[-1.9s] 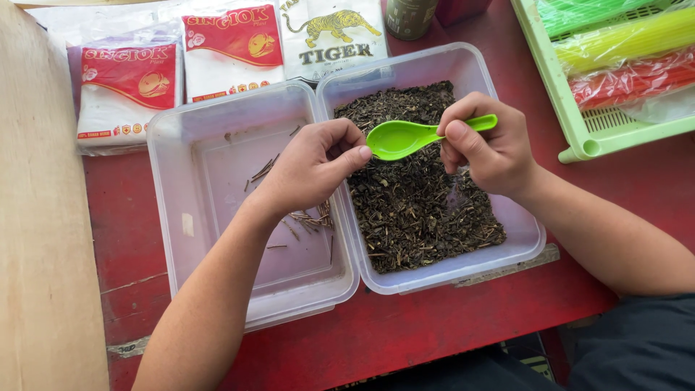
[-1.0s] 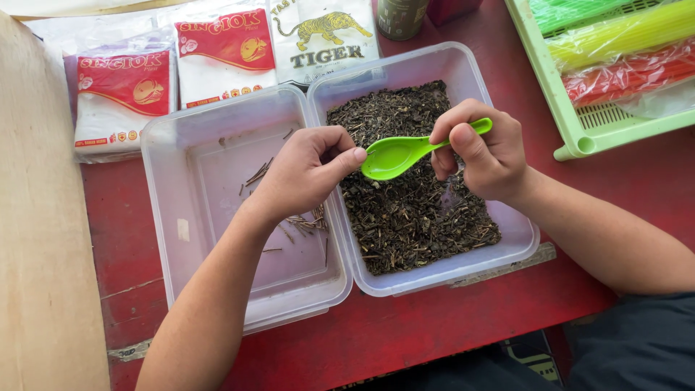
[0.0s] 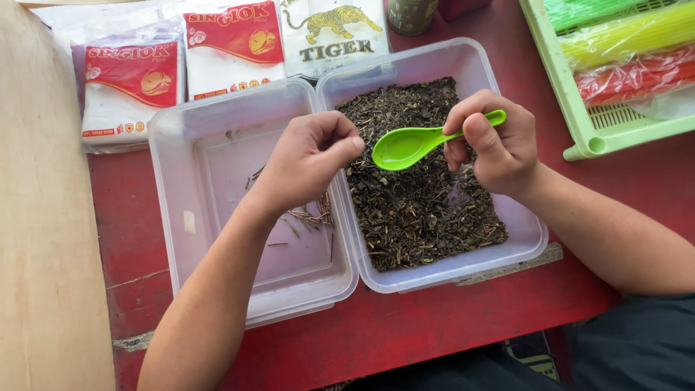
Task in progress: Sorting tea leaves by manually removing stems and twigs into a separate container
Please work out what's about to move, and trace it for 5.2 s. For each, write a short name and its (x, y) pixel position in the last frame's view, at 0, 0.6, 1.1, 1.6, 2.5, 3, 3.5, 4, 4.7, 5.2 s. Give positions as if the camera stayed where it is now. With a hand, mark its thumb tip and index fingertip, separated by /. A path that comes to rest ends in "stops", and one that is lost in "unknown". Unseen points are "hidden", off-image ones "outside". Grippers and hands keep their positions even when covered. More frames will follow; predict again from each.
green plastic spoon: (429, 139) (426, 140) (426, 138) (426, 138) (433, 128) (434, 128) (433, 125) stops
thin brown tea stem: (366, 146) (355, 156) (350, 157) hidden hidden hidden hidden hidden hidden hidden
left hand: (360, 144)/(359, 150) (350, 159)/(349, 151) (344, 158)/(347, 181) (305, 150)/(290, 166) (360, 172)/(374, 165) (366, 168)/(371, 165) (364, 158)/(366, 160) (357, 153)/(360, 148) (368, 151)/(374, 145) (369, 141)/(375, 134)
right hand: (471, 116)/(447, 134) (464, 121)/(447, 136) (460, 121)/(444, 136) (460, 119)/(443, 137) (472, 109)/(452, 127) (472, 109)/(452, 124) (471, 107)/(452, 124) (476, 105)/(456, 118) stops

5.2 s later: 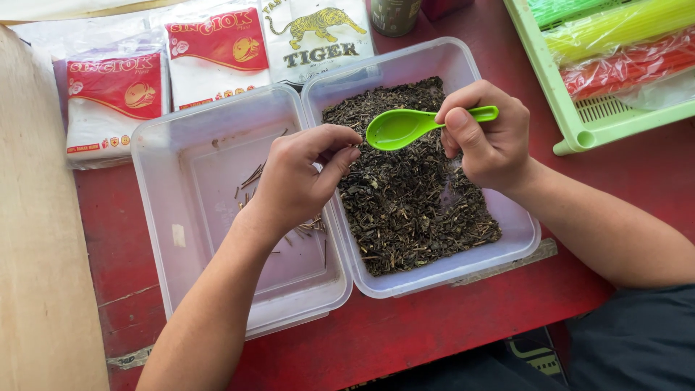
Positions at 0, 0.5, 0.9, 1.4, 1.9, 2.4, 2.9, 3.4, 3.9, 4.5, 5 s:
left hand: (356, 147)/(362, 139) (355, 157)/(363, 147) (351, 145)/(357, 140) (358, 152)/(365, 148) (358, 155)/(365, 150) (354, 153)/(362, 150) (346, 145)/(355, 145) stops

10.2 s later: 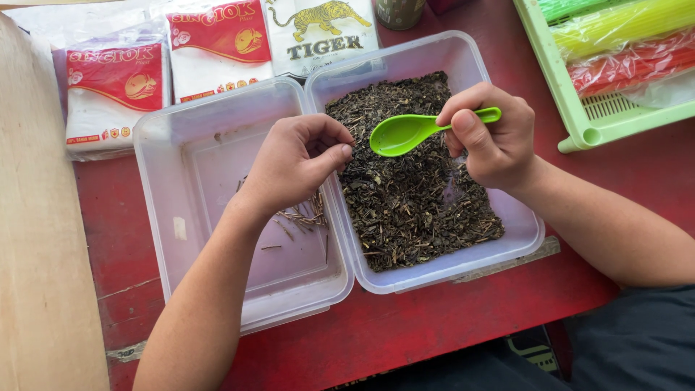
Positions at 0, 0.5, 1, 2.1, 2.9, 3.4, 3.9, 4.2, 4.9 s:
green plastic spoon: (426, 126) (426, 127) (426, 126) (423, 127) (426, 123) (426, 97) (418, 93) (408, 88) (389, 109)
left hand: (346, 149)/(352, 143) (351, 155)/(349, 148) (358, 159)/(344, 153) (307, 134)/(298, 137) (303, 154)/(303, 152) (334, 146)/(328, 149) (326, 148)/(333, 141) (327, 151)/(333, 144) (329, 153)/(345, 128)
right hand: (457, 108)/(442, 121) (457, 110)/(442, 121) (457, 110)/(442, 122) (454, 110)/(440, 122) (455, 106)/(442, 118) (454, 93)/(442, 95) (443, 94)/(428, 93) (429, 104)/(411, 79) (412, 135)/(387, 108)

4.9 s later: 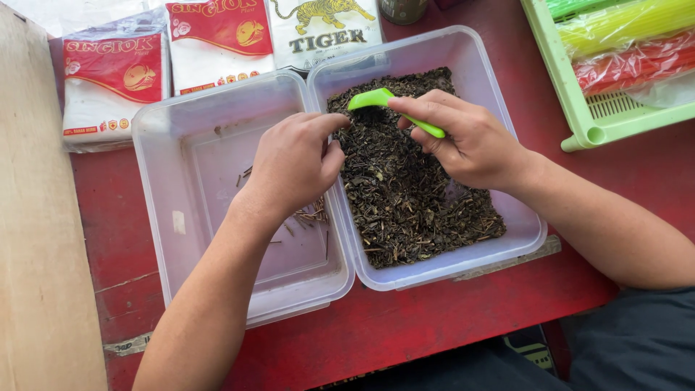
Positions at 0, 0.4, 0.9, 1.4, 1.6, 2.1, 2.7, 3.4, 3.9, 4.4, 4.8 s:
green plastic spoon: (393, 103) (413, 121) (427, 90) (411, 102) (411, 103) (415, 111) (415, 113) (416, 114) (418, 114) (415, 112) (417, 101)
left hand: (332, 147)/(347, 122) (336, 141)/(348, 134) (340, 142)/(352, 129) (348, 145)/(356, 140) (348, 149)/(355, 144) (352, 150)/(351, 146) (349, 141)/(341, 149) (347, 128)/(357, 130) (351, 128)/(350, 137) (348, 129)/(355, 135) (353, 132)/(351, 140)
right hand: (416, 131)/(391, 102) (436, 126)/(414, 121) (451, 99)/(434, 89) (431, 115)/(416, 102) (431, 116)/(416, 102) (437, 124)/(418, 112) (436, 123)/(417, 114) (435, 122)/(418, 115) (435, 120)/(417, 115) (436, 119)/(417, 112) (440, 111)/(419, 100)

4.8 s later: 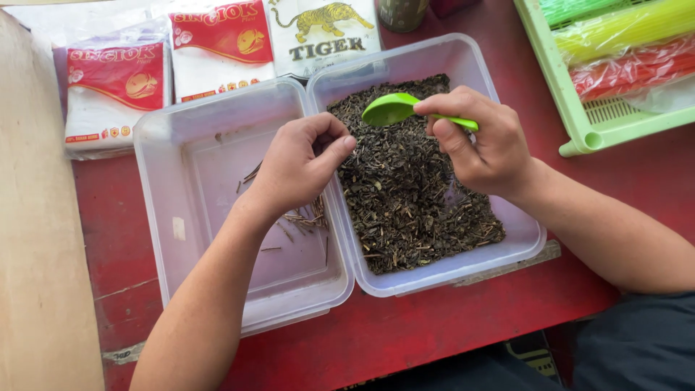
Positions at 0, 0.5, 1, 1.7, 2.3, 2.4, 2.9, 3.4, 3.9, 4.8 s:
green plastic spoon: (415, 108) (422, 109) (423, 101) (427, 130) (437, 122) (449, 128) (445, 150) (436, 155) (440, 143) (433, 140)
left hand: (352, 138)/(350, 146) (355, 136)/(358, 146) (347, 132)/(352, 139) (354, 135)/(354, 141) (349, 130)/(358, 135) (351, 131)/(358, 139) (355, 135)/(349, 149) (355, 135)/(350, 150) (352, 134)/(349, 150) (315, 147)/(311, 163)
right hand: (438, 117)/(417, 106) (445, 119)/(422, 108) (448, 110)/(428, 99) (446, 138)/(422, 132) (467, 127)/(440, 123) (478, 122)/(453, 125) (463, 129)/(447, 147) (448, 116)/(434, 137) (459, 105)/(442, 129) (463, 103)/(442, 123)

